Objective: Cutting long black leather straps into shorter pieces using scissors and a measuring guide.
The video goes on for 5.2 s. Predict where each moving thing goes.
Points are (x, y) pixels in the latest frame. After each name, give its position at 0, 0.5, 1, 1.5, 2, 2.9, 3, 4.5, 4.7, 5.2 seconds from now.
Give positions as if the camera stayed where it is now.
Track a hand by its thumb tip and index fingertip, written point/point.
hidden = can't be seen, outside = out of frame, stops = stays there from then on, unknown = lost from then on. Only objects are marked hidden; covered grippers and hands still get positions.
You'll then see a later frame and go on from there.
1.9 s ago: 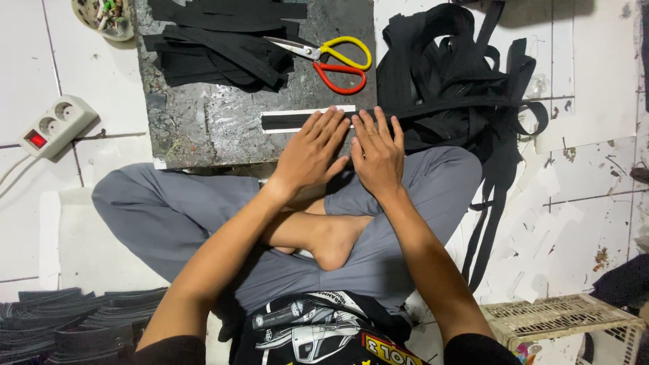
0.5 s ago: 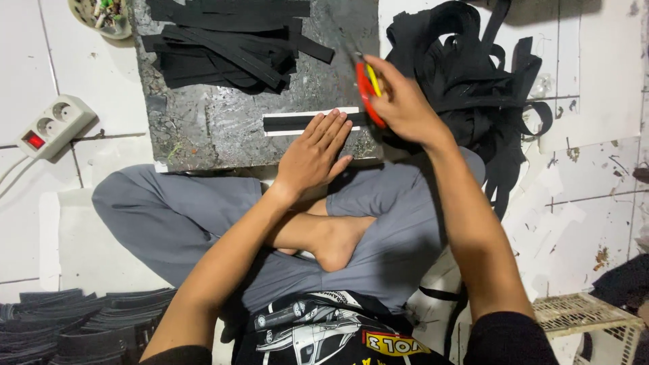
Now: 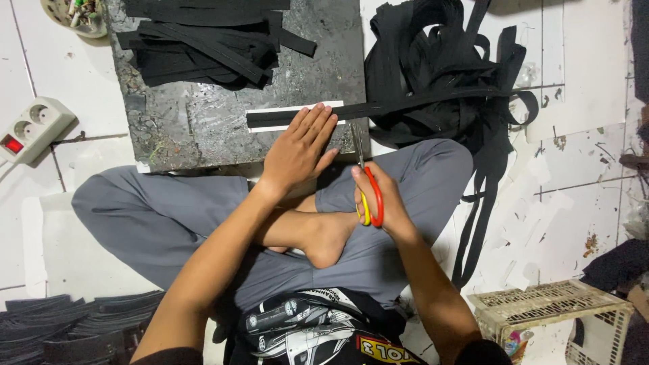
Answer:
scissors with red and yellow handles: (364, 177) (355, 168) (352, 168) (317, 174) (285, 164) (283, 168) (284, 168) (302, 62) (300, 55) (309, 56)
long black leather strap: (375, 108) (377, 110) (376, 109) (365, 101) (338, 100) (340, 101) (339, 101) (301, 109) (311, 110) (360, 104)
left hand: (336, 151)/(332, 114) (337, 153)/(333, 115) (334, 151)/(331, 115) (288, 108)/(283, 115) (256, 122)/(258, 124) (255, 126)/(256, 127) (254, 128)/(255, 128) (259, 128)/(253, 107) (266, 125)/(261, 111) (263, 128)/(259, 108)
right hand: (353, 170)/(356, 185) (343, 161)/(345, 173) (338, 159)/(344, 173) (301, 176)/(308, 177) (269, 164)/(270, 169) (262, 164)/(269, 171) (263, 162)/(269, 173) (309, 78)/(296, 44) (317, 68)/(293, 42) (342, 137)/(335, 117)

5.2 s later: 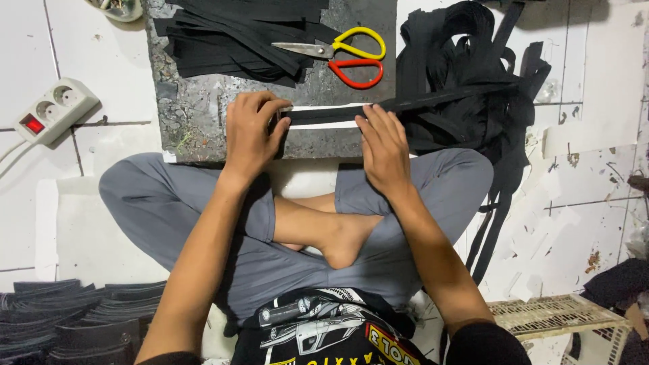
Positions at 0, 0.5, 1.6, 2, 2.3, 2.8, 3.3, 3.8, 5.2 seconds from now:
long black leather strap: (385, 106) (397, 112) (408, 118) (407, 117) (409, 116) (408, 116) (410, 117) (409, 118) (402, 117)
left hand: (288, 123)/(287, 103) (316, 155)/(324, 125) (347, 157)/(341, 117) (347, 157)/(342, 118) (346, 158)/(342, 119) (347, 155)/(340, 115) (344, 154)/(339, 117) (345, 153)/(339, 118) (368, 156)/(367, 114)
right hand: (363, 138)/(359, 117) (360, 144)/(356, 120) (372, 142)/(382, 117) stops

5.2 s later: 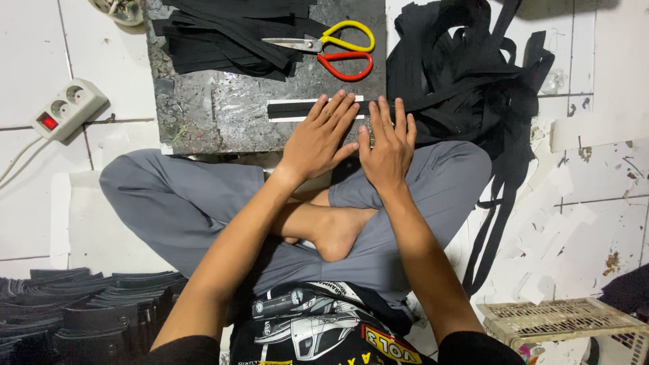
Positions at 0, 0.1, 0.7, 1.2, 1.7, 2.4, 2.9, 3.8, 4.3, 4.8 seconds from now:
scissors with red and yellow handles: (323, 48) (323, 48) (323, 48) (323, 48) (329, 54) (372, 168) (368, 161) (362, 161) (315, 161) (296, 150)
long black leather strap: (391, 105) (389, 105) (387, 105) (359, 104) (365, 96) (379, 94) (375, 94) (373, 95) (296, 68) (227, 50)
left hand: (357, 146)/(355, 103) (357, 145)/(354, 104) (357, 145)/(355, 103) (358, 148)/(352, 102) (356, 149)/(350, 101) (354, 148)/(349, 100) (355, 147)/(350, 101) (353, 144)/(346, 98) (285, 93)/(282, 100) (266, 106)/(267, 107)
right hand: (363, 127)/(373, 103) (363, 128)/(372, 104) (362, 127)/(374, 104) (377, 74)/(378, 57) (357, 72)/(334, 34) (360, 166)/(360, 170) (356, 158)/(359, 166) (347, 155)/(349, 166) (297, 162)/(300, 162) (280, 150)/(277, 151)

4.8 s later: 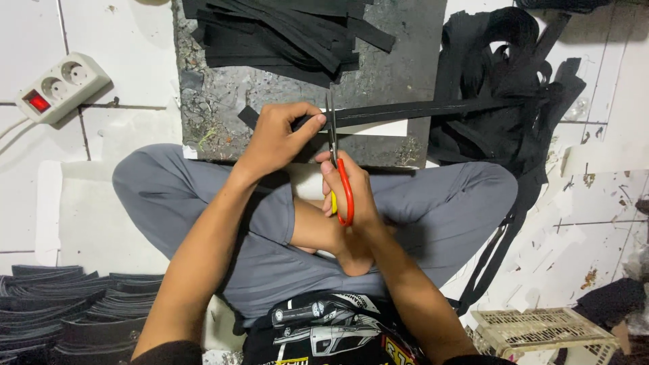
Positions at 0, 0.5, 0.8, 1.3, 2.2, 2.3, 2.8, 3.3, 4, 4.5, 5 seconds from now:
scissors with red and yellow handles: (337, 162) (333, 166) (333, 166) (339, 164) (384, 62) (381, 56) (393, 53) stops
long black leather strap: (406, 111) (403, 111) (415, 111) (415, 107) (415, 107) (407, 107) (489, 128) (508, 160) (501, 162) (505, 162) (500, 161)
left hand: (321, 119)/(320, 117) (318, 119)/(315, 118) (318, 122)/(314, 121) (311, 112)/(309, 114) (331, 113)/(337, 92) (335, 134)/(341, 113) (334, 143)/(339, 117) (350, 161)/(349, 126) (378, 165)/(381, 125) stops
right hand: (326, 164)/(318, 162) (322, 162)/(319, 171) (326, 162)/(318, 171) (326, 167)/(324, 167) (389, 81)/(391, 48) (391, 73)/(387, 44) (390, 135)/(388, 114) (382, 152)/(392, 124) (397, 148)/(407, 124) stops

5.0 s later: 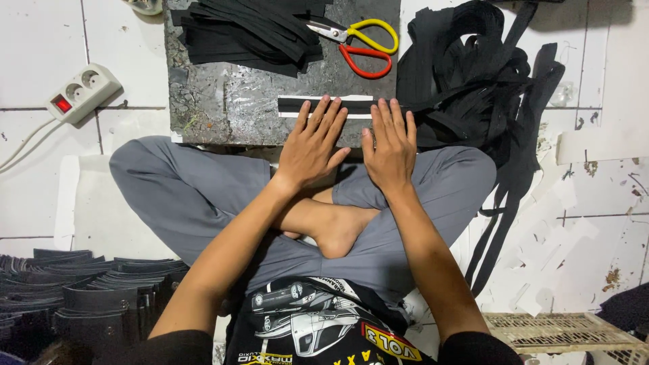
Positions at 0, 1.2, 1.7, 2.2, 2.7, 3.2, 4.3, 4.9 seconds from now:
scissors with red and yellow handles: (352, 41) (352, 41) (352, 41) (352, 41) (363, 53) (387, 169) (373, 158) (325, 156)
long black leather strap: (401, 106) (398, 104) (399, 104) (367, 103) (377, 103) (402, 99) (403, 99) (374, 78)
left hand: (349, 150)/(343, 107) (360, 140)/(357, 100) (362, 143)/(361, 101) (366, 143)/(364, 100) (365, 144)/(364, 100) (362, 141)/(362, 99) (361, 141)/(362, 98) (301, 83)/(298, 85)
right hand: (366, 131)/(374, 107) (366, 130)/(377, 106) (367, 129)/(376, 107) (376, 79)/(377, 63) (380, 78)/(380, 30) (370, 168)/(373, 164) (360, 151)/(368, 170) (310, 157)/(321, 158)

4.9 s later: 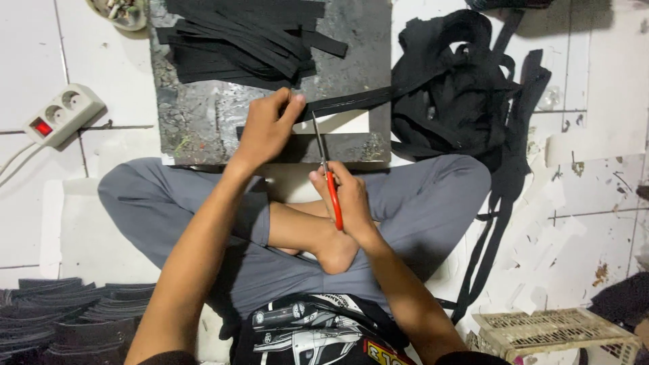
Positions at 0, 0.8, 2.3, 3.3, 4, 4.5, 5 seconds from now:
scissors with red and yellow handles: (328, 172) (305, 167) (324, 169) (349, 45) stops
long black leather strap: (375, 96) (355, 103) (358, 99) (337, 103) (364, 113) (366, 122) (374, 124)
left hand: (301, 101)/(297, 102) (276, 125)/(276, 124) (245, 83)/(244, 83) (289, 143)/(286, 117) (292, 147)/(290, 121) (304, 153)/(296, 126) (355, 162)/(349, 124)
right hand: (313, 174)/(323, 174) (284, 162)/(290, 172) (302, 168)/(305, 170) (359, 79)/(353, 65) (374, 127)/(375, 105) (375, 136)/(376, 117) (379, 136)/(384, 120)

